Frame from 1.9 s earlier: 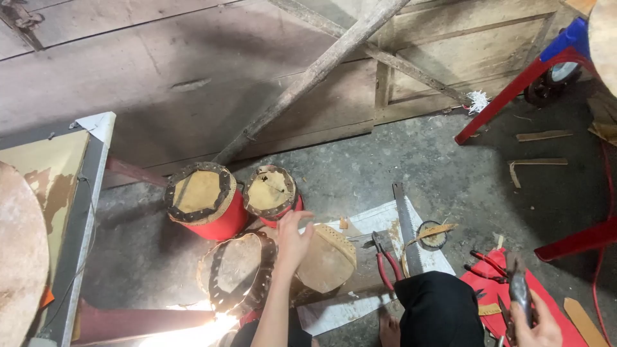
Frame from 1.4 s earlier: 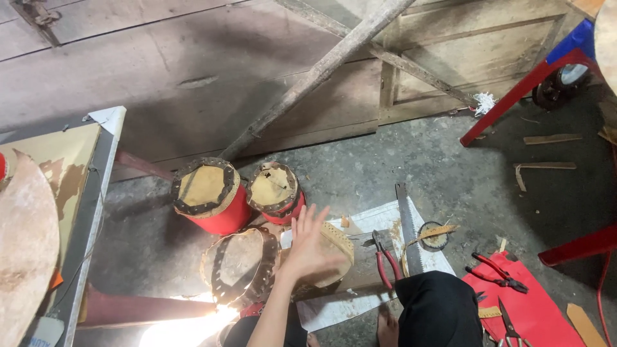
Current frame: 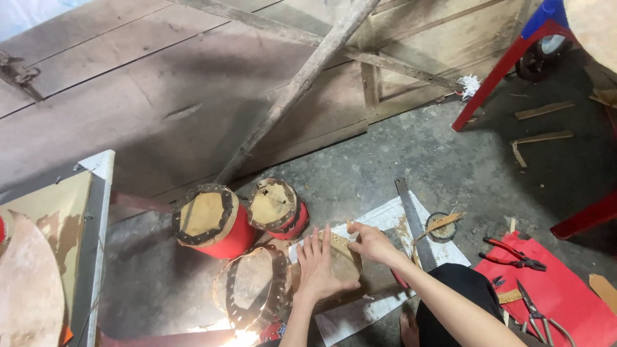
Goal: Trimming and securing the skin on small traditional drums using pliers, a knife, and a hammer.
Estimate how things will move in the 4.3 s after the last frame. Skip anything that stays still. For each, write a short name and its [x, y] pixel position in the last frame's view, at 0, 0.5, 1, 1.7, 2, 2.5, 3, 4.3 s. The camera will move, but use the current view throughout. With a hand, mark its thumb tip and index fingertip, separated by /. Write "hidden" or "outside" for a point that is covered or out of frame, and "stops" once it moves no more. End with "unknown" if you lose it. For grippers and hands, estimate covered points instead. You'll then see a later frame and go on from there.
round drum skin with a tan edge strip: [334, 260] [329, 259] [305, 258] [314, 263] [316, 262] [333, 260] [335, 240] [330, 242]
left hand: [356, 286]/[326, 225] [351, 281]/[317, 220] [307, 261]/[307, 205] [313, 269]/[320, 216] [309, 266]/[320, 216] [323, 239]/[324, 229] [328, 238]/[329, 228] [330, 246]/[330, 238]
right hand: [352, 246]/[351, 233] [350, 234]/[340, 231] [348, 225]/[341, 216] [324, 233]/[321, 222] [322, 230]/[320, 224] [334, 229]/[335, 226] [341, 229]/[338, 224] [339, 238]/[336, 234]

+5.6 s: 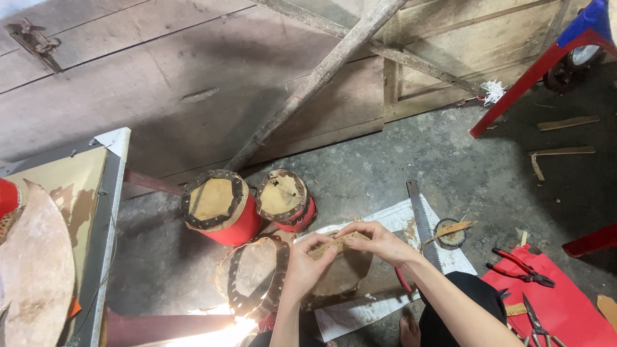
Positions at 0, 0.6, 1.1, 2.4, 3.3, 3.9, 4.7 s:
round drum skin with a tan edge strip: [339, 265] [351, 271] [335, 253] [330, 236] [323, 232] [326, 237] [331, 237]
large red-handled cutting pliers: [402, 278] [402, 278] [402, 278] [372, 233] [314, 287] [319, 284] [323, 275]
left hand: [336, 251]/[335, 245] [332, 244]/[337, 242] [307, 232]/[312, 229] [319, 237]/[318, 227] [319, 240]/[319, 224] stops
right hand: [347, 244]/[338, 238] [366, 220]/[349, 231] [423, 219]/[417, 220] [401, 249]/[393, 237] [361, 275]/[361, 295] [364, 273]/[367, 290] [358, 265]/[357, 290]

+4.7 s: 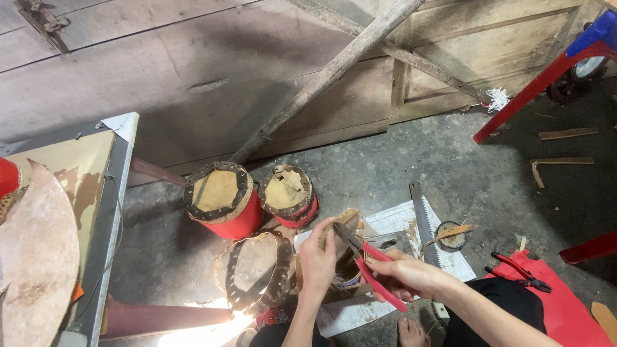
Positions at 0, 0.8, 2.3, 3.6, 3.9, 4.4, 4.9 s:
round drum skin with a tan edge strip: [342, 231] [340, 228] [337, 227] [316, 224] [312, 225] stops
large red-handled cutting pliers: [366, 258] [363, 259] [394, 232] [378, 271] [367, 274] [368, 269] [379, 263]
left hand: [331, 236]/[333, 219] [329, 237]/[333, 218] [328, 235]/[332, 218] [321, 242]/[309, 231] [318, 241]/[305, 231] stops
right hand: [369, 259]/[367, 284] [367, 264]/[367, 290] [388, 249]/[379, 246] [381, 286]/[377, 272] [369, 290]/[369, 277] [363, 284]/[376, 258] [371, 280]/[384, 248]

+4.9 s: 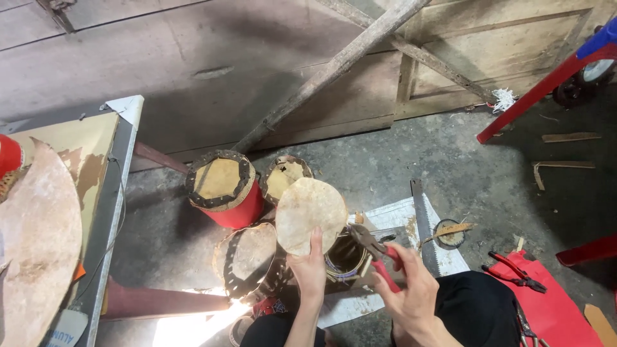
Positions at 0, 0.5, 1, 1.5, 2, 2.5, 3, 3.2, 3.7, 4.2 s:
round drum skin with a tan edge strip: [311, 217] [310, 216] [312, 216] [329, 225] [347, 233] [349, 259] [349, 272] [347, 267] [348, 256] [341, 249]
large red-handled cutting pliers: [382, 256] [370, 260] [373, 262] [378, 243] [398, 229] [390, 231] [380, 240] [395, 238] [383, 282] [370, 270]
left hand: [318, 231]/[310, 222] [317, 231]/[309, 222] [319, 232]/[310, 223] [325, 237]/[320, 226] [309, 227]/[344, 237] [342, 244]/[331, 224] [354, 254]/[357, 241] [352, 248]/[353, 236] [350, 245]/[354, 233] [340, 238]/[343, 226]
right hand: [371, 273]/[386, 242] [364, 275]/[378, 244] [368, 277]/[381, 245] [371, 263]/[382, 230] [379, 246]/[390, 219] [379, 246]/[378, 244] [371, 256]/[375, 246] [392, 257]/[391, 238] [386, 294]/[369, 294] [379, 282]/[353, 287]

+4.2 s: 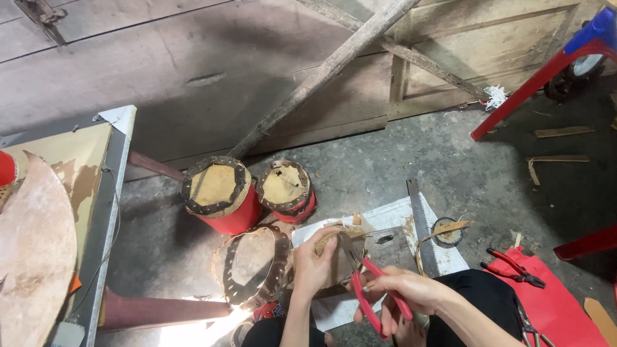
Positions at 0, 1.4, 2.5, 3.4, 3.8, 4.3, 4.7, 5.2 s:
round drum skin with a tan edge strip: [337, 254] [336, 249] [330, 247] [329, 244] [328, 241] [331, 243] [335, 249] [333, 253]
large red-handled cutting pliers: [366, 275] [365, 276] [356, 268] [356, 264] [356, 261] [358, 261] [366, 262] [365, 260]
left hand: [335, 243]/[338, 231] [328, 242]/[334, 230] [322, 238]/[323, 226] [322, 236]/[323, 224] [323, 236]/[322, 222] [326, 236]/[325, 222] stops
right hand: [375, 287]/[350, 292] [374, 280]/[349, 297] [356, 273]/[355, 293] [365, 266]/[349, 290] [366, 263]/[359, 291] [364, 266]/[349, 292] [370, 263]/[365, 292] [369, 269]/[380, 295]

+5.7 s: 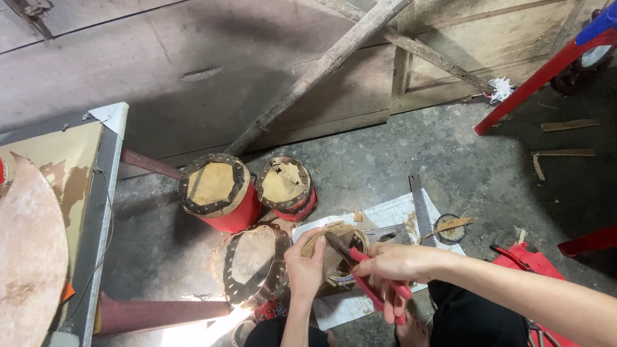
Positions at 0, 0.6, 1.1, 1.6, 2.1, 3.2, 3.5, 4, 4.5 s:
round drum skin with a tan edge strip: [331, 251] [333, 252] [329, 247] [326, 241] [331, 245] [332, 243] [330, 244] [325, 242] [329, 237]
large red-handled cutting pliers: [360, 263] [357, 261] [357, 252] [366, 251] [365, 223] [353, 221] [352, 225] [350, 231] [380, 226]
left hand: [322, 242]/[324, 229] [323, 241]/[324, 227] [321, 242]/[319, 221] [320, 239]/[315, 216] [322, 241]/[319, 216] [320, 245]/[312, 214] [319, 248]/[313, 216] [316, 248]/[309, 217] [322, 247]/[317, 229]
right hand: [362, 275]/[377, 293] [360, 272]/[373, 297] [364, 275]/[368, 274] [375, 261]/[377, 265] [389, 241]/[372, 204] [375, 225]/[361, 196] [370, 228]/[360, 200] [368, 233]/[366, 212] [392, 240]/[384, 226]

